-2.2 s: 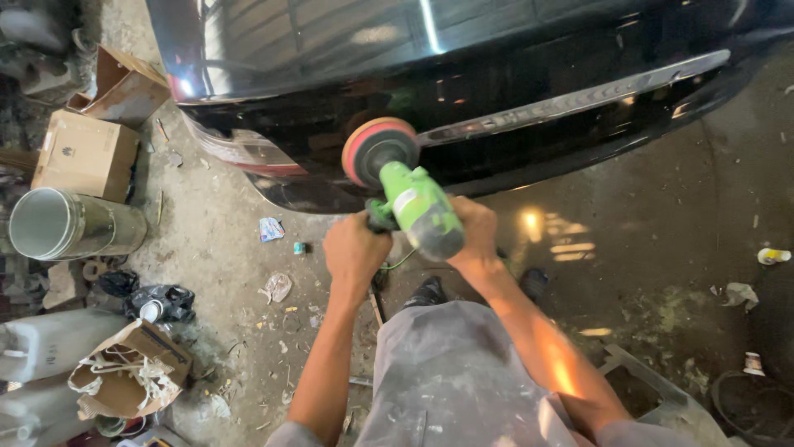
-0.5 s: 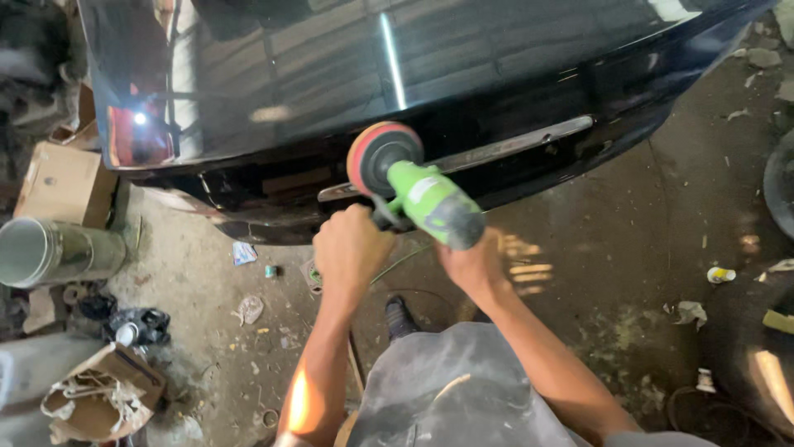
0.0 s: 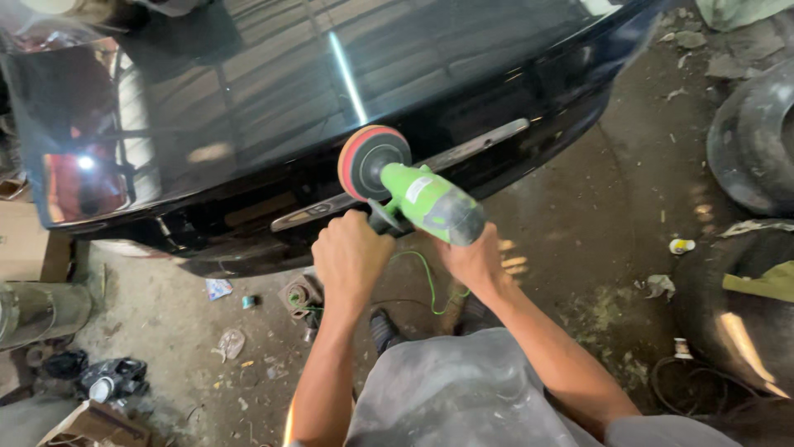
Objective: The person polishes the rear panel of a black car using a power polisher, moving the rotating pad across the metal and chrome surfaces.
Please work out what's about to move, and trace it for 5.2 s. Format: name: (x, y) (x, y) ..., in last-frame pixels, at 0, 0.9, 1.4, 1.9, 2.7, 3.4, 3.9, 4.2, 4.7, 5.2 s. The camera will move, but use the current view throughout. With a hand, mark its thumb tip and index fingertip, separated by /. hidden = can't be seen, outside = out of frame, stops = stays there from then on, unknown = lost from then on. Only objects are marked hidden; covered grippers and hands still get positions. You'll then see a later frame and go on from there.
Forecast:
green power polisher with orange pad: (411, 187) (546, 143) (488, 183) (417, 213) (352, 240) (424, 194) (386, 203) (332, 217) (465, 169) (369, 210)
left hand: (377, 237)/(365, 232) (510, 194)/(477, 183) (456, 234)/(427, 228) (390, 269)/(364, 264) (323, 300)/(298, 294) (389, 250)/(360, 242) (349, 262)/(320, 256) (307, 282)/(280, 279) (421, 223)/(388, 215) (333, 268)/(301, 263)
right hand: (427, 225)/(427, 215) (538, 178)/(545, 176) (490, 217)/(495, 203) (426, 246)/(432, 231) (364, 273)/(373, 256) (431, 232)/(440, 220) (391, 240)/(397, 227) (353, 250)/(364, 238) (460, 205)/(472, 191) (375, 244)/(385, 232)

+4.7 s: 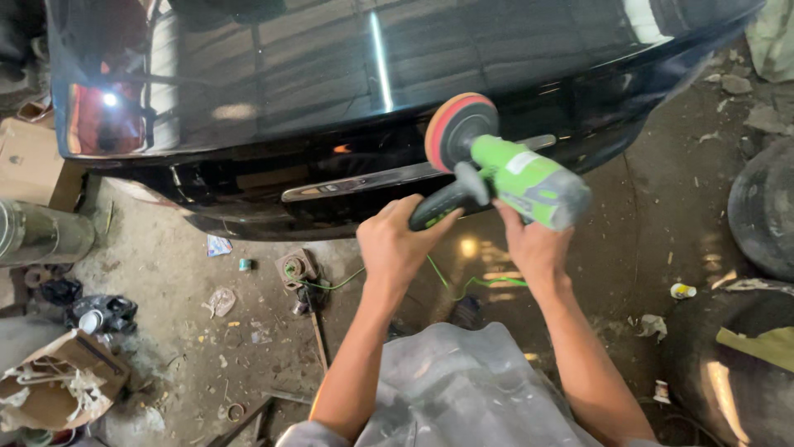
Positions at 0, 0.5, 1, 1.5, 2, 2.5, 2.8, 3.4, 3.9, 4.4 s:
green power polisher with orange pad: (506, 164) (400, 189) (485, 155) (454, 178) (525, 177) (689, 123) (621, 154) (627, 136) (709, 111) (664, 131)
left hand: (451, 211)/(418, 197) (354, 241)/(322, 230) (431, 204)/(397, 189) (413, 227)/(384, 212) (473, 220)/(444, 206) (632, 171)/(599, 160) (586, 201)/(551, 191) (581, 184)/(547, 171) (661, 163)/(629, 155) (644, 181)/(618, 174)
right hand: (493, 200)/(507, 188) (399, 224)/(411, 214) (475, 195)/(491, 184) (454, 214)/(467, 204) (515, 211)/(529, 199) (658, 164)/(672, 151) (615, 188)/(626, 173) (616, 173)/(628, 160) (699, 146)/(707, 133) (668, 166)/(683, 154)

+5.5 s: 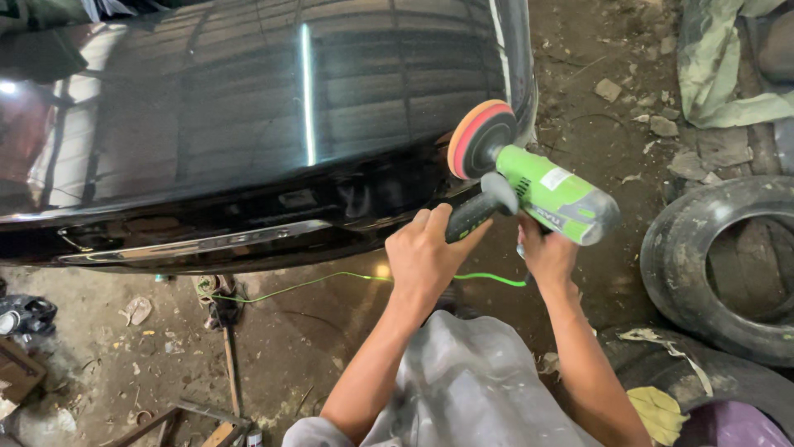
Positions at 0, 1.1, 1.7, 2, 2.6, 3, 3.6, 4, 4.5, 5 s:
green power polisher with orange pad: (531, 176) (378, 216) (328, 210) (312, 215) (388, 249) (448, 227) (451, 228) (418, 262) (375, 279) (365, 283)
left hand: (478, 222)/(442, 215) (344, 271)/(311, 263) (301, 276)/(269, 271) (288, 282)/(260, 278) (373, 295)/(346, 292) (416, 273)/(389, 272) (416, 275)/(386, 280) (402, 298)/(379, 299) (379, 309)/(368, 300) (371, 311)/(357, 292)
right hand: (517, 216)/(518, 215) (405, 253)/(414, 238) (365, 255)/(376, 233) (352, 255)/(371, 235) (424, 276)/(425, 255) (468, 261)/(476, 245) (465, 262)/(474, 248) (444, 284)/(445, 265) (414, 293)/(402, 273) (406, 300)/(394, 274)

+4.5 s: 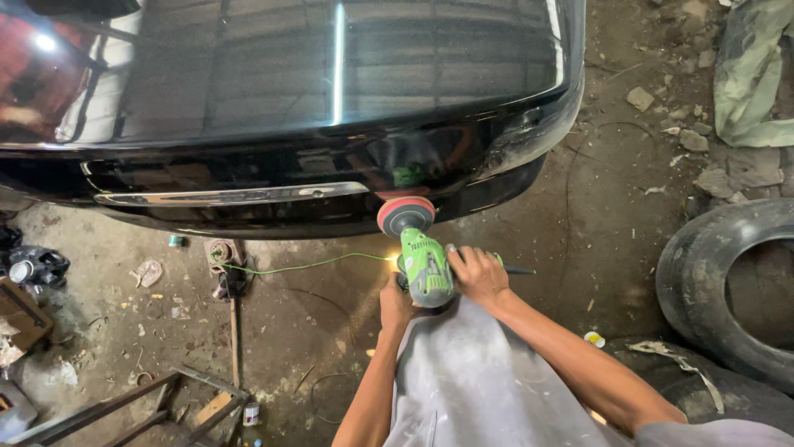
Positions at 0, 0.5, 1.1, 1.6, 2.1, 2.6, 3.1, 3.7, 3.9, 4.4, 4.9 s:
green power polisher with orange pad: (418, 252) (414, 251) (472, 228) (486, 198) (475, 200) (424, 190) (355, 193) (195, 190) (155, 208) (154, 216) (135, 218)
left hand: (416, 284)/(406, 274) (414, 282)/(401, 261) (437, 272)/(422, 260) (429, 252)/(417, 247) (420, 256)/(408, 253) (379, 257)/(368, 252) (321, 262)/(313, 260) (163, 243)/(157, 237) (128, 252)/(121, 248) (121, 254)/(113, 246) (95, 248)/(92, 237)
right hand: (459, 268)/(451, 246) (457, 270)/(449, 242) (496, 253)/(501, 230) (499, 235)/(505, 222) (489, 237)/(494, 215) (443, 225)/(445, 205) (380, 225)/(380, 211) (204, 228)/(206, 212) (165, 239)/(164, 223) (143, 245)/(140, 220) (124, 244)/(127, 224)

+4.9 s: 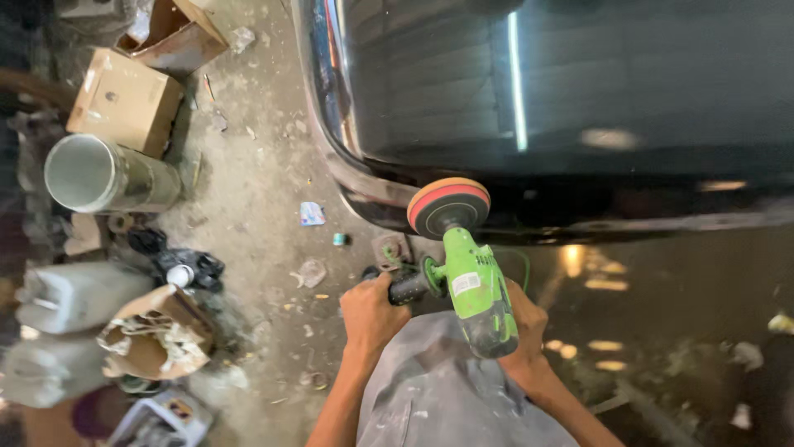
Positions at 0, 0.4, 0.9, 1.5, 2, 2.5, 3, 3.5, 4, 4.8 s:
green power polisher with orange pad: (465, 266) (460, 273) (481, 267) (433, 254) (456, 272) (495, 276) (518, 274) (487, 263) (470, 262) (479, 257)
left hand: (400, 297)/(394, 285) (393, 299)/(387, 286) (409, 291)/(395, 282) (380, 288)/(369, 278) (399, 300)/(392, 286) (422, 301)/(415, 289) (436, 294)/(424, 287) (414, 295)/(406, 285) (403, 298)/(395, 290) (412, 295)/(404, 284)
right hand: (480, 300)/(488, 278) (467, 308)/(476, 286) (478, 305)/(489, 285) (452, 294)/(463, 268) (468, 314)/(479, 287) (490, 311)/(508, 283) (500, 298)/(515, 275) (484, 307)/(507, 276) (476, 306)/(497, 284) (487, 303)/(503, 270)

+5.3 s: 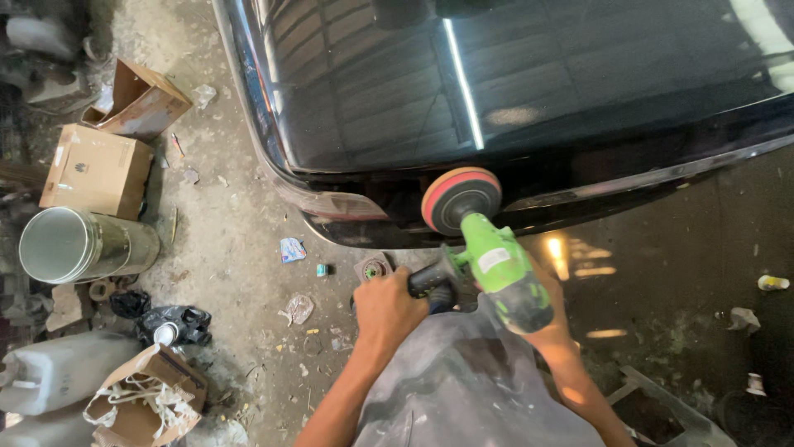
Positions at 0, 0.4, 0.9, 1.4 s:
green power polisher with orange pad: (488, 247) (482, 247) (505, 246) (448, 244)
left hand: (416, 293)/(406, 284) (416, 297)/(407, 290) (434, 294)/(426, 286) (396, 300)/(387, 287)
right hand: (484, 290)/(495, 253) (494, 294)/(500, 246) (501, 290)/(512, 248) (466, 291)/(480, 258)

